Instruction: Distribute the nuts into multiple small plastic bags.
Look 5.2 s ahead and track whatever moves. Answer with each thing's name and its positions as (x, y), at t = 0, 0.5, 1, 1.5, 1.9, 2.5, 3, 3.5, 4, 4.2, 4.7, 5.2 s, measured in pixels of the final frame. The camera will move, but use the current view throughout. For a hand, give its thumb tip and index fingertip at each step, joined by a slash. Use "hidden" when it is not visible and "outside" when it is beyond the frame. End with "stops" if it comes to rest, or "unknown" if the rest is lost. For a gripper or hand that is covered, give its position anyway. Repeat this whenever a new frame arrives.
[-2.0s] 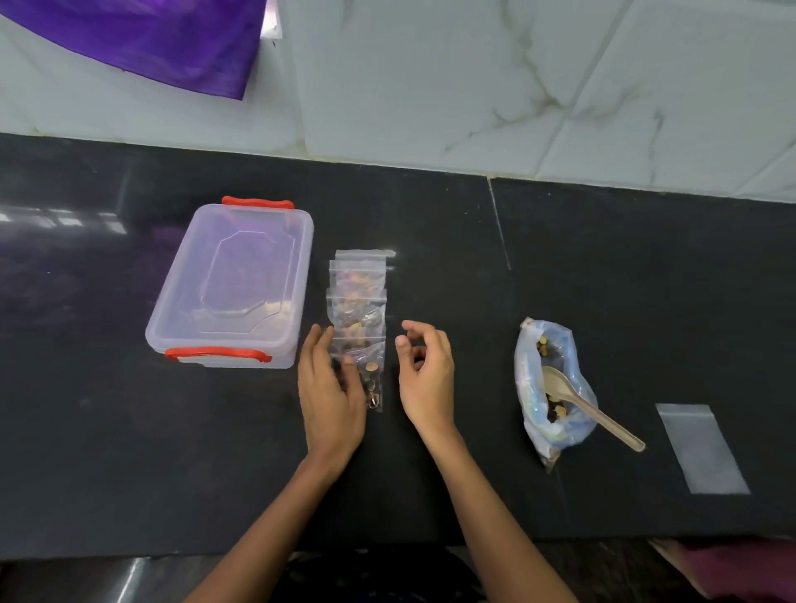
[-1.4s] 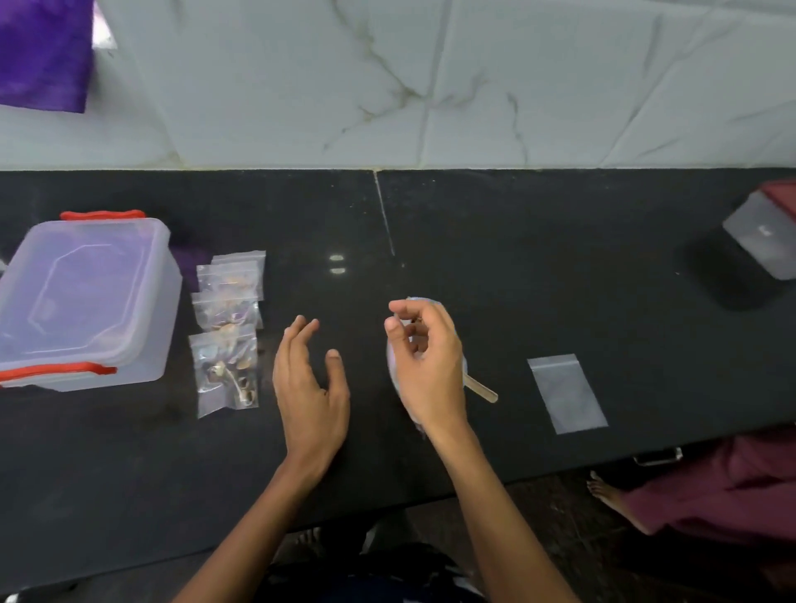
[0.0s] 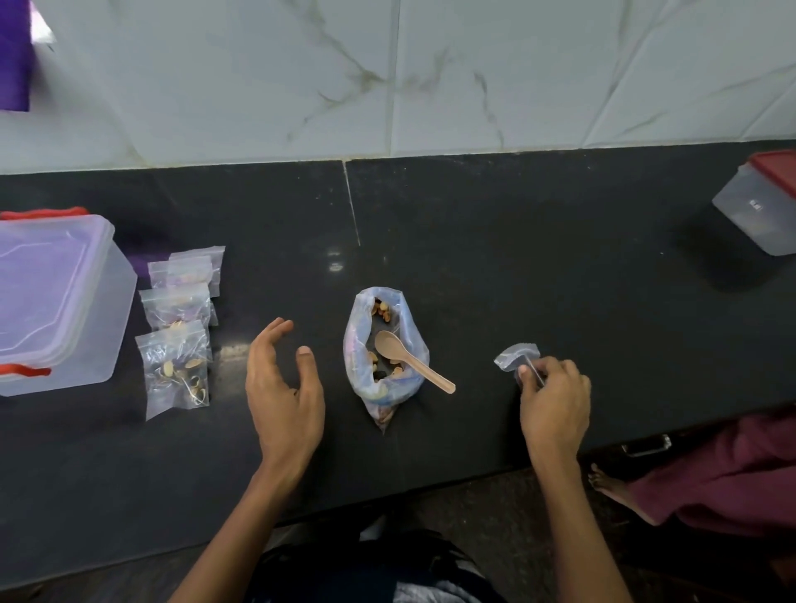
small clear zip bag: (522, 363) (326, 323) (235, 354) (251, 343) (271, 346) (268, 374) (256, 385) (280, 386) (272, 396) (281, 397) (288, 388) (279, 361)
left hand: (300, 347)/(291, 321) (268, 305)/(285, 309) (229, 357)/(243, 354) (248, 369)/(264, 354) (265, 337)/(277, 355) (281, 363)/(284, 375) (272, 359)/(260, 372) (279, 370)/(275, 359) (306, 459)/(307, 349) (321, 439)/(310, 339) (327, 397)/(320, 338) (326, 377)/(291, 307)
right hand: (526, 366)/(533, 365) (324, 324)/(335, 323) (239, 353)/(237, 359) (267, 344)/(261, 344) (270, 355)/(273, 356) (281, 363)/(288, 375) (268, 368)/(279, 373) (316, 371)/(296, 365) (304, 383)/(280, 379) (306, 389)/(284, 385) (311, 388)/(286, 393) (300, 353)/(283, 352)

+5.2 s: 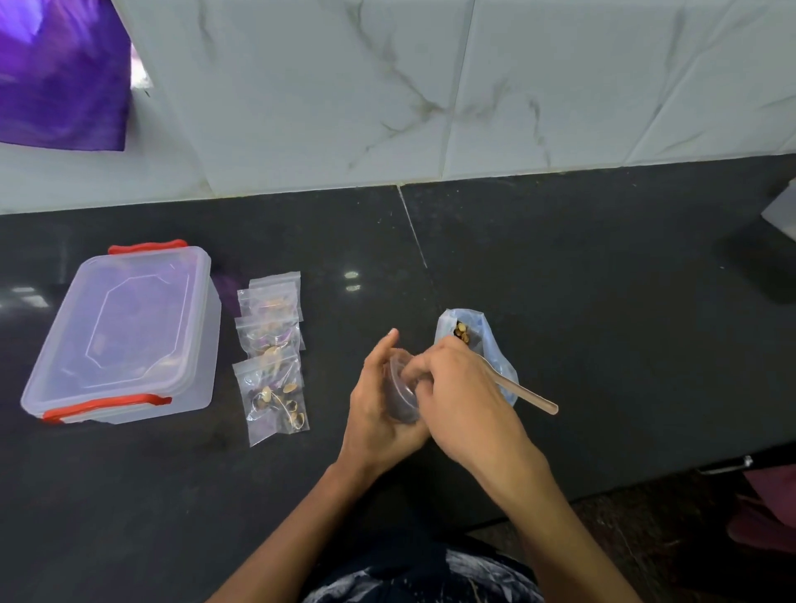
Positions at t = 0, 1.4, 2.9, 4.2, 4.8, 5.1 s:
small clear zip bag: (400, 387) (426, 382) (452, 419) stops
beige spoon: (514, 387) (502, 377) (493, 371) (505, 367) (518, 365) (533, 363)
left hand: (438, 400)/(402, 332) (462, 385)/(428, 352) (499, 435)/(448, 370) (488, 433)/(448, 388) (486, 429)/(446, 391) (490, 427)/(451, 382)
right hand: (418, 378)/(397, 377) (504, 386)/(516, 370) (490, 350)/(484, 371) (502, 346)/(496, 375) (534, 349)/(512, 366) (555, 346)/(528, 361)

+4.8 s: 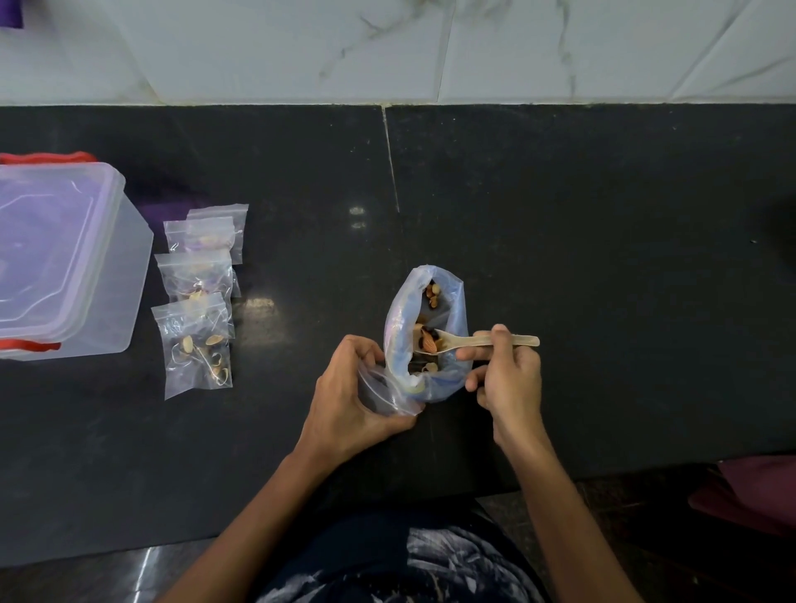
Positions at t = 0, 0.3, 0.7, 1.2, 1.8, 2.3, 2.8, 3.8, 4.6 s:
small clear zip bag: (384, 392) (377, 393) (364, 386) (352, 386) (373, 394) (375, 397) (377, 399) (384, 398) (409, 387)
beige spoon: (473, 341) (489, 341) (444, 363) (381, 391) (451, 333) (456, 346) (450, 340) (441, 330) (434, 325)
left hand: (423, 409)/(384, 362) (424, 409)/(383, 356) (409, 390)/(372, 351) (401, 387)/(357, 351) (417, 419)/(379, 342) (418, 419)/(381, 354) (418, 419)/(387, 355) (430, 416)/(389, 371) (448, 393)/(391, 378)
right hand: (498, 323)/(469, 339) (520, 323)/(487, 336) (476, 333)/(438, 355) (380, 395)/(370, 382) (458, 322)/(444, 336) (466, 329)/(452, 345) (452, 318)/(444, 342) (438, 302)/(434, 341) (428, 289)/(433, 333)

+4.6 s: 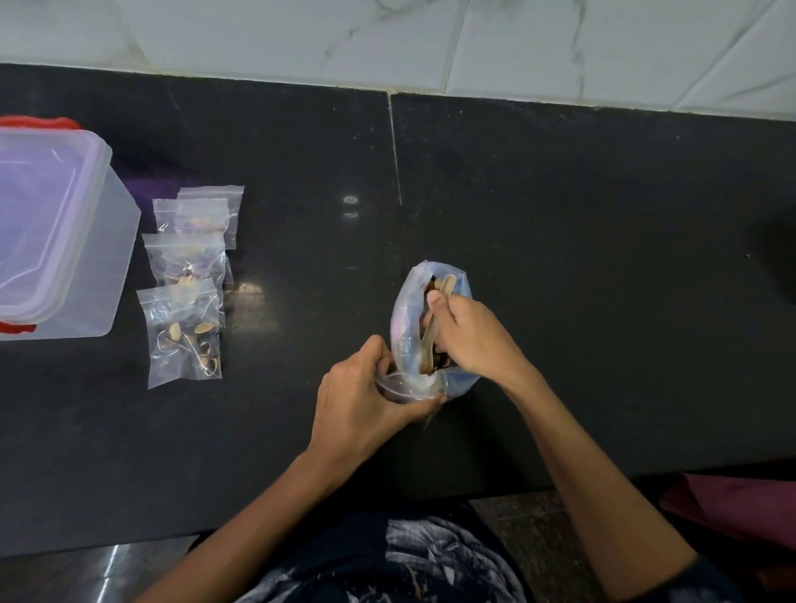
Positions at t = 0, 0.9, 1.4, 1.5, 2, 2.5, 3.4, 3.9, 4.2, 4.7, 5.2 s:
small clear zip bag: (408, 387) (384, 401) (380, 389) (382, 390) (377, 388) (375, 390) (386, 396) (387, 396) (387, 398) (374, 390) (372, 381)
beige spoon: (434, 323) (472, 309) (458, 324) (439, 336) (426, 371) (414, 381) (468, 325) (458, 327) (466, 328) (500, 322) (403, 362)
left hand: (448, 395)/(389, 376) (431, 408)/(377, 371) (428, 395)/(380, 337) (429, 393)/(377, 333) (432, 390)/(373, 332) (426, 393)/(367, 333) (421, 413)/(387, 350) (424, 416)/(393, 354) (421, 417)/(393, 353) (422, 405)/(385, 348) (423, 389)/(382, 336)
right hand: (430, 286)/(433, 332) (491, 260)/(477, 314) (493, 280)/(452, 313) (466, 304)/(430, 328) (445, 364)/(409, 366) (437, 367)/(411, 365) (478, 303)/(474, 324) (472, 293)/(451, 325) (478, 297)/(454, 335) (532, 284)/(497, 318) (409, 355)/(389, 354)

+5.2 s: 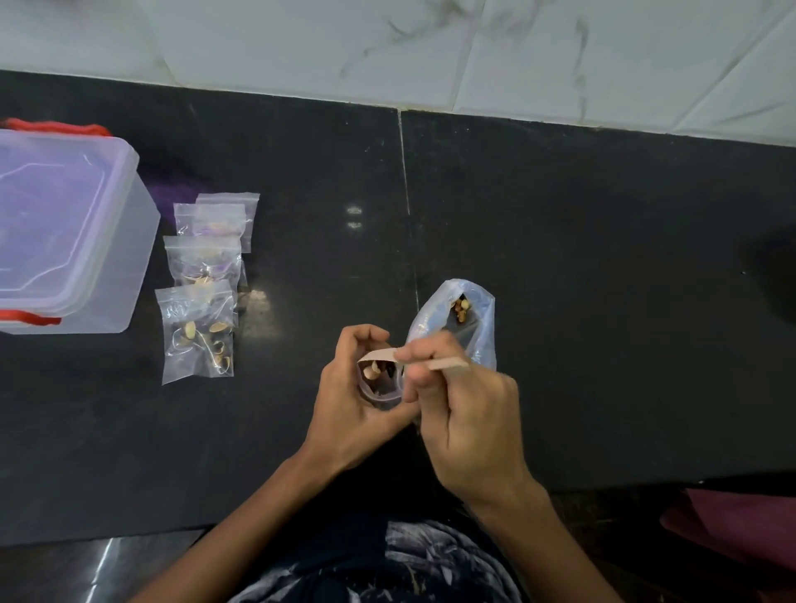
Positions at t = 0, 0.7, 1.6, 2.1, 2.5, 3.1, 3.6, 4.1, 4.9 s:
small clear zip bag: (381, 380) (375, 374) (351, 377) (311, 400) (259, 403) (266, 412) (298, 393) (302, 399) (266, 404)
beige spoon: (414, 359) (449, 355) (468, 323) stops
left hand: (430, 389)/(391, 338) (418, 378)/(383, 333) (380, 358)/(333, 317) (302, 352)/(278, 328) (252, 363)/(230, 333) (243, 375)/(246, 387) (293, 354)/(300, 364) (271, 354)/(299, 367) (232, 360)/(252, 384)
right hand: (422, 351)/(401, 352) (473, 344)/(454, 342) (486, 295)/(503, 270) (315, 357)/(303, 349) (270, 363)/(259, 366) (281, 368)/(269, 376) (316, 348)/(308, 354) (334, 349)/(325, 360) (288, 383)/(279, 384)

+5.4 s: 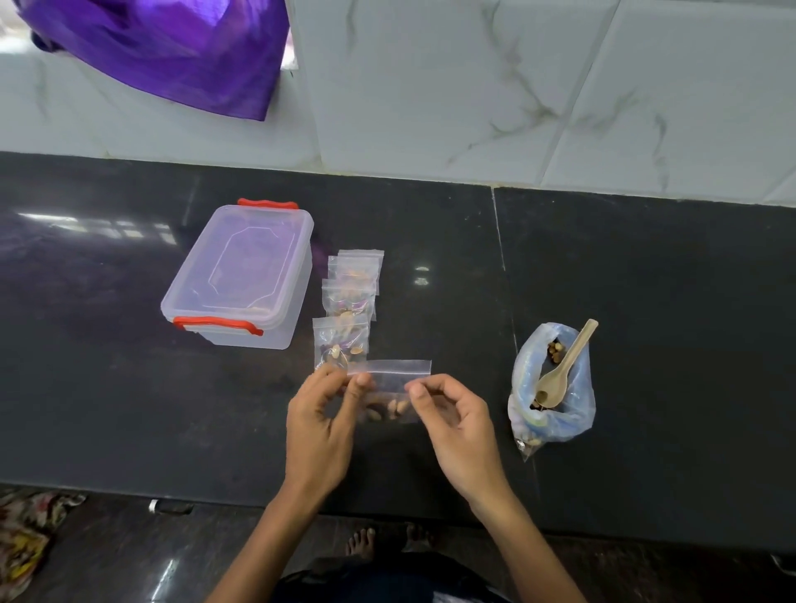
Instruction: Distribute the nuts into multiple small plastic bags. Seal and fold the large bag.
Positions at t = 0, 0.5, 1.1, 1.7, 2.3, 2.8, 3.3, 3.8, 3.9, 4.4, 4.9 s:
small clear zip bag: (388, 392) (338, 372) (342, 356) stops
beige spoon: (565, 366) (565, 366) (565, 366) (565, 366) (565, 366) (565, 366) (574, 355) (575, 364) (585, 357) (606, 378) (628, 378)
left hand: (364, 370)/(375, 390) (313, 369)/(302, 355) (312, 355)/(317, 341) (311, 364)/(314, 352) (374, 376)/(382, 370) (464, 365)/(477, 358) (546, 377)/(528, 362) (540, 375)/(537, 365) (538, 374)/(533, 364) (584, 369)/(565, 358) (568, 370)/(564, 359)
right hand: (411, 387)/(402, 393) (359, 357)/(365, 355) (364, 354)/(368, 335) (377, 378)/(381, 363) (437, 398)/(441, 387) (548, 381)/(550, 377) (563, 365)/(551, 348) (573, 364)/(570, 360) (587, 355)/(577, 354) (596, 371)/(594, 374) (622, 367)/(618, 364)

